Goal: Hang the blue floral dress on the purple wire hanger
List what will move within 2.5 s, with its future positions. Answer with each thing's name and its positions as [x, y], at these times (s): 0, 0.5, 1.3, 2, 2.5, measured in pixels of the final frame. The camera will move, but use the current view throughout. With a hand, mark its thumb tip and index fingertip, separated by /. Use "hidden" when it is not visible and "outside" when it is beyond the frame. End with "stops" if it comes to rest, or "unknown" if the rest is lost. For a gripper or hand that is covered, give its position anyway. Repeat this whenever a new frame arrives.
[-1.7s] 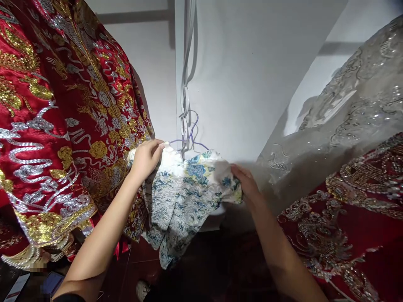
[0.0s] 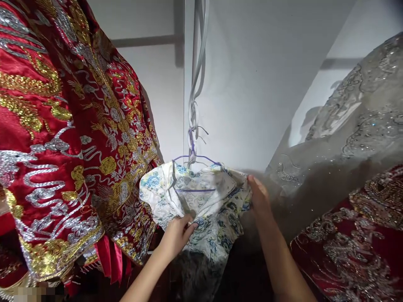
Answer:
blue floral dress: [205, 214] [190, 201] [198, 216] [220, 211] [196, 230]
purple wire hanger: [194, 168] [194, 168] [194, 168] [205, 169] [201, 171]
left hand: [195, 225]/[194, 230] [205, 225]/[195, 220] [199, 175]/[190, 171] [195, 184]/[186, 171] [153, 184]/[151, 181]
right hand: [251, 178]/[246, 178] [197, 237]/[195, 237] [210, 194]/[207, 180] [294, 184]/[282, 188] [237, 212]/[235, 212]

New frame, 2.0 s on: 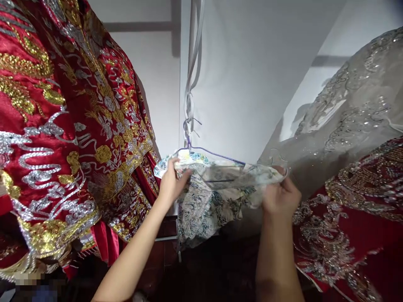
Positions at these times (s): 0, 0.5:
blue floral dress: [211, 197] [189, 215]
left hand: [188, 173]/[180, 161] [148, 173]/[146, 170]
right hand: [279, 172]/[267, 176] [227, 199]/[225, 200]

